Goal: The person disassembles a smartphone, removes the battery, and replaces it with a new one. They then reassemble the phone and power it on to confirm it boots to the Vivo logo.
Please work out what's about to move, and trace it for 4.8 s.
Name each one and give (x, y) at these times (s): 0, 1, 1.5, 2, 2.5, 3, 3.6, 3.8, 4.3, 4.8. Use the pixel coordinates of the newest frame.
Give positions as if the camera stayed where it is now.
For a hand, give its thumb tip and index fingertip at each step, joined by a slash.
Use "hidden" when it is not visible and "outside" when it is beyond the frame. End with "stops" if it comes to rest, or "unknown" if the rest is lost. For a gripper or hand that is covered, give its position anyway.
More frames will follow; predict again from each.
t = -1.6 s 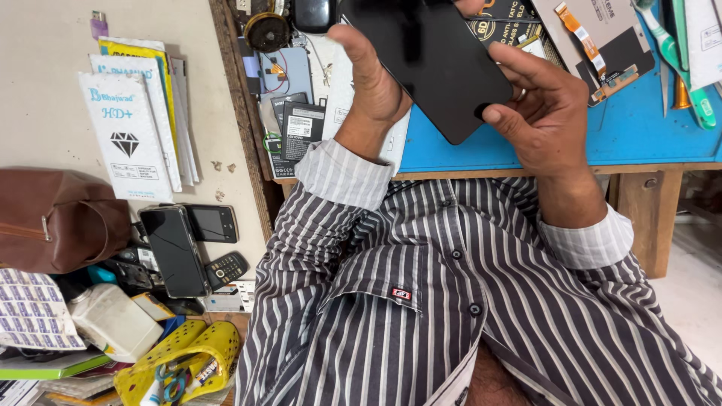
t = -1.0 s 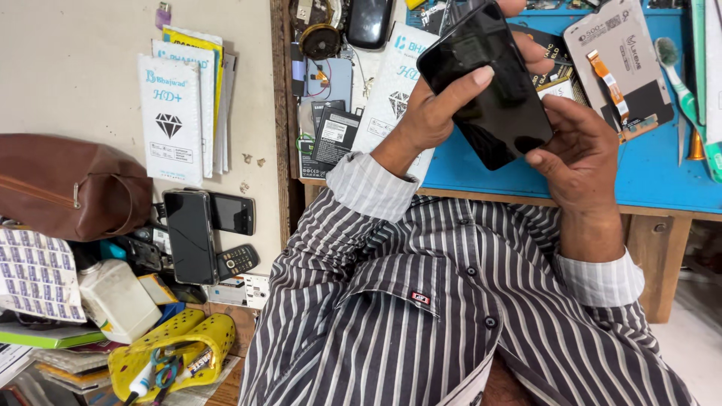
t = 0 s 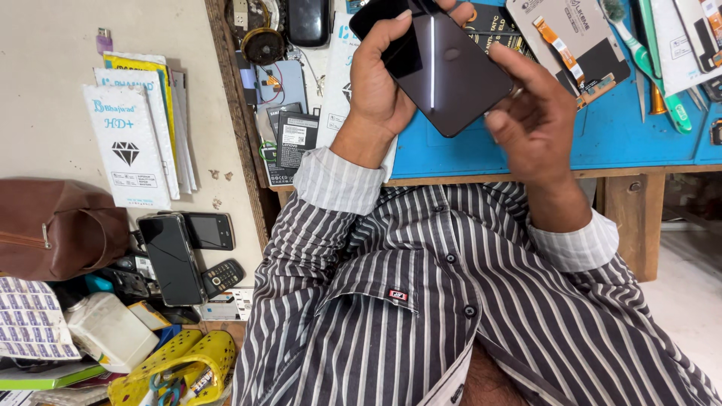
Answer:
opened smartphone chassis: (434, 59) (433, 57) (451, 51) (499, 21) (461, 26) (496, 21) (496, 16) (492, 21) (488, 38) (478, 57)
display panel with yellow backing: (434, 59) (433, 57) (445, 49) hidden hidden hidden hidden hidden hidden hidden
left hand: (401, 18)/(437, 6) (432, 39)/outside (451, 15)/outside (434, 6)/outside (385, 22)/outside (457, 64)/outside (454, 65)/outside (460, 71)/outside (449, 60)/outside (405, 16)/(500, 5)
right hand: (491, 112)/(501, 49) (476, 101)/(484, 91) (459, 118)/(474, 97) (552, 68)/(529, 50) (523, 74)/(511, 52) (485, 70)/(529, 30) (498, 54)/(517, 35) (495, 57)/(512, 40) (505, 67)/(525, 39) (507, 71)/(528, 48)

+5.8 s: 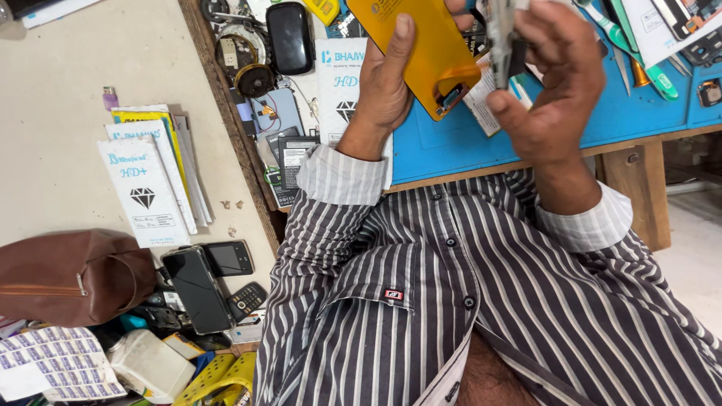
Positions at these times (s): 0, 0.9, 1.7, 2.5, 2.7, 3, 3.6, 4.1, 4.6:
opened smartphone chassis: (502, 34) (444, 80) (417, 61) stops
display panel with yellow backing: (423, 43) (390, 106) (512, 60) (458, 61) (399, 79) hidden hidden hidden hidden
white HD+ screen sleeve: (342, 99) (342, 99) (355, 124) (359, 121) (370, 114) (275, 117) (139, 190) stops
white HD+ screen sleeve: hidden hidden (345, 81) (345, 81) (345, 81) (345, 81) (349, 124) (385, 102) (380, 104)
left hand: (398, 29)/(431, 3) (405, 103)/(407, 82) (360, 148)/(326, 92) (382, 136)/(312, 88) (388, 132)/(334, 81) (298, 135)/(212, 111) (228, 151)/(123, 119) (407, 133)/(362, 55) (407, 138)/(350, 61)
right hand: (488, 98)/(539, 4) (446, 150)/(465, 84) (528, 70)/(524, 50) (464, 87)/(558, 44) (410, 106)/(422, 76) (346, 128)/(344, 94) (366, 106)/(366, 88) (573, 26)/outside unknown

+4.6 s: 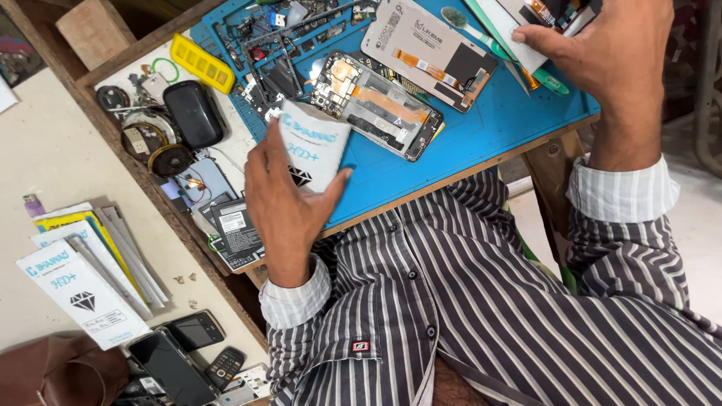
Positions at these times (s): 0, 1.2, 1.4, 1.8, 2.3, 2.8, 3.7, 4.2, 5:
opened smartphone chassis: (378, 107) (378, 109) (378, 109) (359, 159) (338, 162) (324, 163) (344, 151) (345, 148) (333, 139)
display panel with silver backing: hidden (497, 74) (500, 75) (430, 106) (413, 173) (349, 162) (338, 155) (337, 153) (323, 146)
white HD+ screen sleeve: (309, 152) (201, 243) stops
left hand: (346, 176)/(266, 119) (362, 112)/(320, 50) (358, 108)/(324, 59) (320, 140)/(309, 126) (310, 146)/(289, 144) (306, 150)/(283, 152) (315, 154)/(303, 122) (294, 131)/(275, 104) (308, 137)/(264, 115)

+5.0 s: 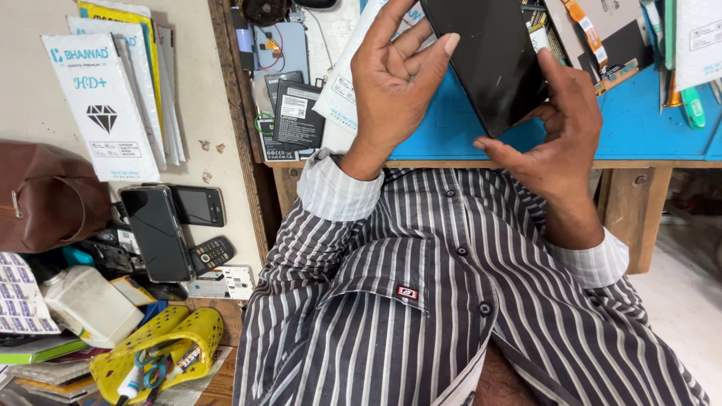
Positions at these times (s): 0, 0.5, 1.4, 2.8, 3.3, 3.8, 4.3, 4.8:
opened smartphone chassis: (487, 56) (483, 69) (515, 49) (472, 50) (476, 58) stops
display panel with silver backing: (487, 54) (484, 67) (515, 49) hidden hidden hidden hidden hidden
left hand: (448, 46)/outside (429, 33)/outside (471, 50)/outside (390, 51)/(499, 7) (401, 53)/(500, 7) (406, 56)/outside (427, 68)/(493, 10) (438, 83)/(475, 4)
right hand: (478, 133)/(541, 57) (486, 148)/(541, 60) (523, 127)/(545, 98) (461, 82)/(472, 62) (484, 79)/(494, 66) (471, 78)/(495, 54) (469, 77)/(487, 43) (470, 79)/(484, 48)

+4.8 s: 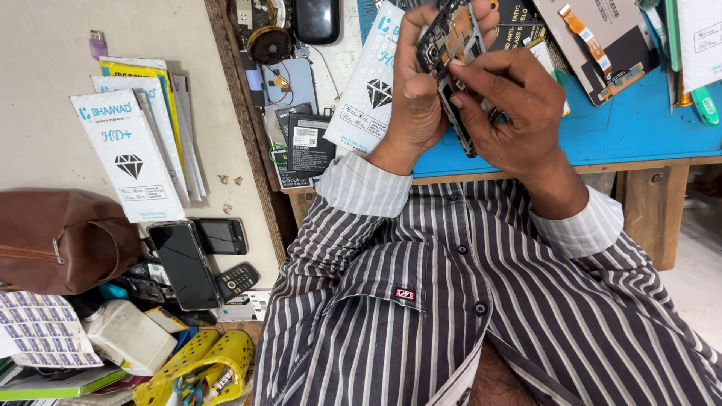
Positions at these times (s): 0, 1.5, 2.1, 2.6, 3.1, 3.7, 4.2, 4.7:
opened smartphone chassis: (456, 70) (424, 65) (439, 59) (444, 60) (443, 60) (445, 54) (440, 49) (446, 53)
white and silver phone battery: (546, 62) (528, 79) (554, 93) (541, 55) (516, 58) (465, 74) (460, 70) (466, 72)
left hand: (418, 100)/(451, 21) (334, 52)/(429, 9) (351, 53)/(439, 1) (384, 52)/(462, 17) (387, 58)/(466, 20) (392, 71)/(456, 7) (383, 65)/(459, 14) (380, 67)/(466, 16)
right hand: (451, 93)/(459, 64) (512, 110)/(546, 71) (532, 121)/(589, 51) (587, 71)/(529, 15) (497, 86)/(525, 11) (451, 107)/(477, 37) (449, 111)/(468, 49) (453, 92)/(471, 36)

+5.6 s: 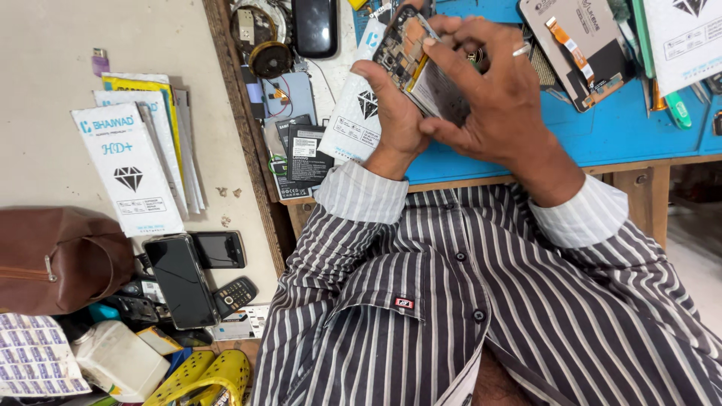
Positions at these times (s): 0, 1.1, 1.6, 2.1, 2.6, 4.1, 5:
opened smartphone chassis: (415, 68) (429, 73) (423, 69) (417, 64) (413, 72) (435, 82) (421, 70)
display panel with silver backing: hidden (427, 75) (421, 71) (414, 69) (410, 74) (434, 85) (417, 73)
left hand: (356, 73)/(434, 27) (434, 64)/(408, 34) (430, 61)/(403, 36) (423, 52)/(396, 31) (421, 60)/(398, 38) (441, 70)/(418, 45) (424, 57)/(397, 33)
right hand: (416, 122)/(433, 41) (470, 91)/(468, 82) (464, 90)/(462, 83) (462, 86)/(458, 79) (461, 89)/(458, 82) (481, 89)/(486, 87) (466, 98)/(465, 79)

